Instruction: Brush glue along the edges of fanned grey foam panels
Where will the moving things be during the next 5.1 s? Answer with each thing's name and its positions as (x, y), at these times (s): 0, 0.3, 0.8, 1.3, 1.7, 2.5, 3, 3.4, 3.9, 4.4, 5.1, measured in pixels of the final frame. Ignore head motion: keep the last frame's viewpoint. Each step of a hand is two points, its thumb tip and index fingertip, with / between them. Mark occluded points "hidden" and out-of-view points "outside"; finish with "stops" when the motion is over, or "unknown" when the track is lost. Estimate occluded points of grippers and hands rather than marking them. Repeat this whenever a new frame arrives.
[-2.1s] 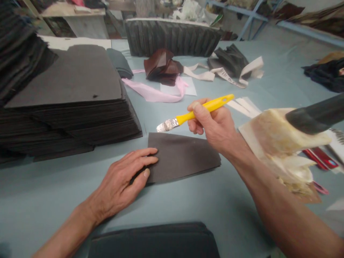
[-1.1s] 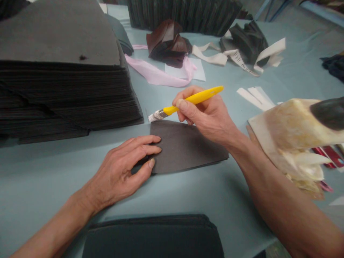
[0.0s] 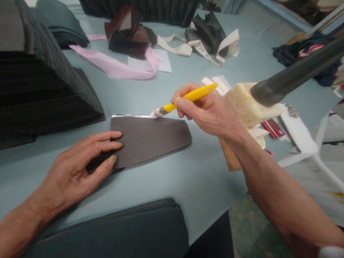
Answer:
yellow-handled glue brush: (183, 100) (199, 103) (219, 108) (215, 125) (124, 176) (162, 167) (218, 145) (242, 135) (216, 132) (210, 132) (232, 128)
single grey foam panel: (150, 140) (150, 140) (149, 139) (151, 139) (142, 140) (147, 138) (148, 135) stops
left hand: (115, 158)/(121, 149) (114, 158)/(121, 148) (117, 158)/(120, 149) (108, 149)/(121, 136) (103, 148)/(124, 135) (104, 147)/(122, 134) (106, 146)/(117, 132) stops
right hand: (166, 100)/(175, 107) (187, 99)/(188, 110) (208, 106)/(206, 116) (198, 121)/(196, 128) (88, 193)/(121, 178) (139, 182)/(155, 170) (208, 146)/(204, 146) (229, 127)/(229, 137) (203, 123)/(210, 135) (200, 119)/(203, 130) (223, 118)/(224, 129)

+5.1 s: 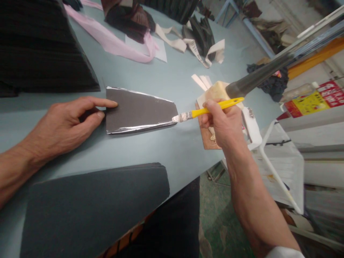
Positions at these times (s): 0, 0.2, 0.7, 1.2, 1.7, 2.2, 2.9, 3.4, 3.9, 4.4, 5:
yellow-handled glue brush: (209, 110) (192, 112) (213, 109) (205, 110) (206, 107) (139, 114) (151, 112) (137, 118) (151, 121) (160, 123) (168, 121)
single grey foam panel: (141, 110) (141, 111) (141, 111) (140, 110) (141, 111) (138, 111) (139, 110) (137, 110) (139, 111) (139, 111) (133, 98)
small stack of grey foam panels: (141, 113) (141, 113) (141, 113) (141, 113) (141, 113) (141, 113) (141, 113) (141, 113) (141, 113) (141, 113) (133, 100)
right hand: (204, 102)/(203, 110) (188, 103)/(188, 111) (212, 103)/(211, 108) (203, 103)/(202, 111) (201, 96)/(201, 106) (115, 107)/(137, 113) (130, 109)/(146, 115) (111, 120)/(133, 120) (135, 130)/(146, 127) (150, 131)/(156, 131) (162, 123)/(163, 126)

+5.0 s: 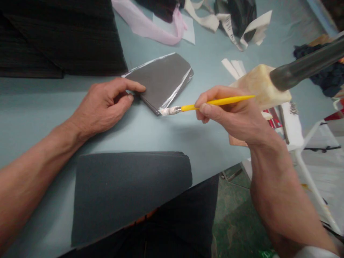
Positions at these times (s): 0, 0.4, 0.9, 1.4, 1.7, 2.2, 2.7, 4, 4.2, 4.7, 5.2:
yellow-handled glue brush: (205, 105) (231, 94) (209, 101) (208, 103) (200, 116) (234, 74) hidden (181, 89) (180, 88) (183, 83) hidden
single grey foam panel: (160, 81) (162, 80) (162, 80) (162, 81) (162, 81) (163, 81) (156, 85) (164, 106) (163, 106) (166, 104) (176, 80)
small stack of grey foam panels: (160, 84) (163, 82) (163, 81) (163, 82) (163, 82) (164, 81) (157, 85) (169, 112) (168, 113) (170, 117) (169, 107)
left hand: (132, 97)/(142, 90) (135, 102)/(148, 99) (137, 102)/(148, 100) (136, 101)/(148, 100) (137, 101)/(148, 100) (137, 106)/(144, 100) (135, 103)/(143, 101) (156, 128)/(151, 108) (157, 126)/(150, 107) (143, 118)/(152, 108) (145, 80)/(144, 75)
right hand: (200, 105)/(195, 111) (235, 81)/(221, 94) (204, 86)/(203, 99) (204, 91)/(203, 103) (198, 102)/(196, 117) (226, 58)/(214, 61) unknown

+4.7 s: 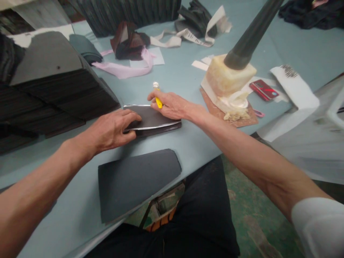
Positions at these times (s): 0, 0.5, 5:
yellow-handled glue brush: (158, 98) (260, 33) hidden
single grey foam panel: (150, 118) (145, 101) outside
left hand: (134, 133)/(141, 124) (124, 110)/(125, 107) outside
right hand: (153, 104)/(148, 100) (233, 33)/(217, 29) (157, 238)/(193, 249)

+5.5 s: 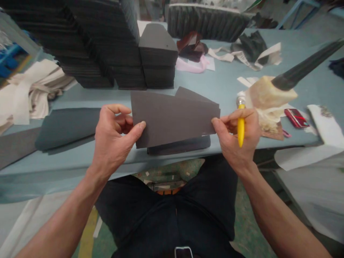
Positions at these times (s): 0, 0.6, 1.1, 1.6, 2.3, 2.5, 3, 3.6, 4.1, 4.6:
yellow-handled glue brush: (241, 120) (226, 122) (230, 125) (230, 128) (227, 127) (226, 127) (226, 128) (225, 128) stops
single grey foam panel: (175, 119) (178, 126) (181, 129) (182, 132) (182, 133) stops
left hand: (146, 125)/(128, 113) (151, 128)/(148, 127) (153, 132)/(153, 130) (155, 136)/(157, 134) (155, 135)/(158, 136) stops
right hand: (210, 120)/(227, 121) (204, 123)/(217, 124) (207, 128)/(220, 127) (210, 130)/(222, 130) (209, 132)/(219, 131) stops

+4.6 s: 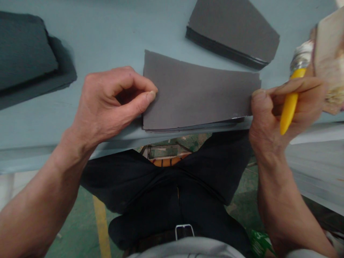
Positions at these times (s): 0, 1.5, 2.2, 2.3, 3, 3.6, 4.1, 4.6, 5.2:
left hand: (153, 96)/(153, 98) (158, 100)/(153, 100) (158, 100)/(154, 100) (157, 99)/(153, 99) (157, 98)/(155, 98) (158, 96)/(156, 95) (157, 95)/(155, 95) (160, 89)/(152, 91) (160, 88)/(152, 91)
right hand: (255, 96)/(272, 96) (259, 95)/(265, 97) (258, 93)/(269, 96) (258, 94)/(269, 97) (260, 95)/(266, 96) (260, 95)/(266, 98) (259, 92)/(269, 99) (265, 94)/(267, 100) (252, 102)/(272, 102)

